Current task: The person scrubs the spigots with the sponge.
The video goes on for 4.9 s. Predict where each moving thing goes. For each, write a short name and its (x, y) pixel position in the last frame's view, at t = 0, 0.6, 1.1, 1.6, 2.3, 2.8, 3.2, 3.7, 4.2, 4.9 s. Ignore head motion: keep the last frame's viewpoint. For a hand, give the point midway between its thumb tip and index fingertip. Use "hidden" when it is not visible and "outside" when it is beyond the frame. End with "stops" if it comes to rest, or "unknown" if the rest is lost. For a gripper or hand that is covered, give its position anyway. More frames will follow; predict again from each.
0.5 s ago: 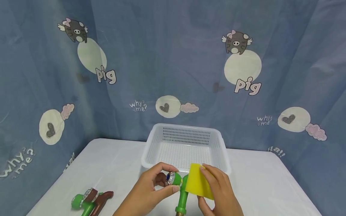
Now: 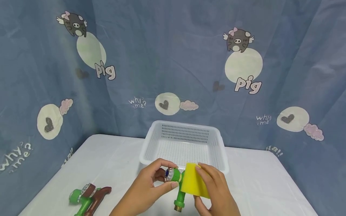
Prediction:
yellow sponge: (194, 181) (189, 173) (193, 170) (190, 171) (191, 171) (198, 167) (194, 170) (193, 172) (202, 167) (198, 169)
green spigot: (180, 182) (175, 173) (178, 173) (175, 173) (177, 170) (178, 170) (177, 171) (176, 174) (178, 175) (179, 172)
left hand: (172, 173) (170, 167) (170, 165) (169, 164) (169, 162) (168, 162) (169, 163) (172, 168) stops
right hand: (191, 181) (187, 173) (192, 179) (187, 182) (191, 181) (197, 178) (194, 176) (190, 175) (197, 171) (193, 172)

